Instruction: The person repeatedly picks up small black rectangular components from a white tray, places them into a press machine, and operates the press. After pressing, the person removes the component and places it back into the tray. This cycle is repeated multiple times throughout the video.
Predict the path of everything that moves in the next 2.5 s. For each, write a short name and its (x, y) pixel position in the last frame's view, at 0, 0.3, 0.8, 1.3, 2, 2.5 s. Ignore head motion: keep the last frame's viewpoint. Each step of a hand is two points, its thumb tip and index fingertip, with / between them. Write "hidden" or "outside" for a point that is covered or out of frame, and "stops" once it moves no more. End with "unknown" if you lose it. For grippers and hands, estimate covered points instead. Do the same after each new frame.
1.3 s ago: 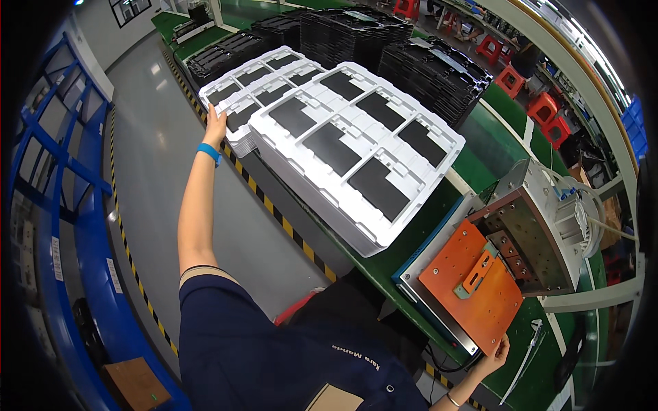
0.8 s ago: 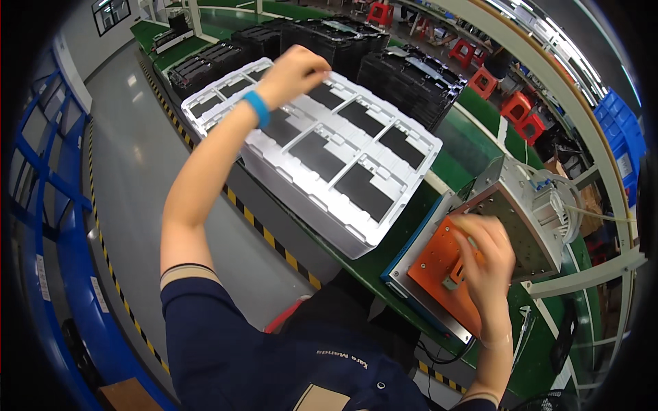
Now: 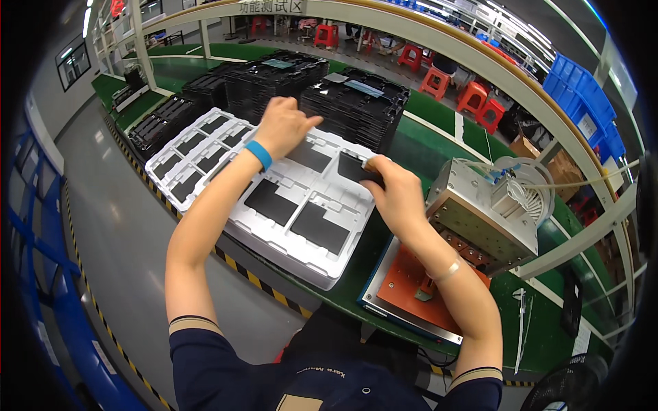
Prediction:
flat black rectangular component: (357, 170) (458, 277) (447, 292) (437, 297) (442, 300) (446, 281)
flat black rectangular component: (311, 176) (331, 193) (323, 183) stops
left hand: (318, 123)/(301, 131) (354, 168)/(339, 169) (407, 322)/(432, 297) (397, 337)/(431, 308) (402, 337)/(431, 304) (413, 323)/(435, 290)
right hand: (366, 186)/(372, 165) (454, 290)/(466, 268) (446, 297)/(451, 284) (445, 294)/(445, 274) (438, 323)/(452, 299) (444, 302)/(454, 288)

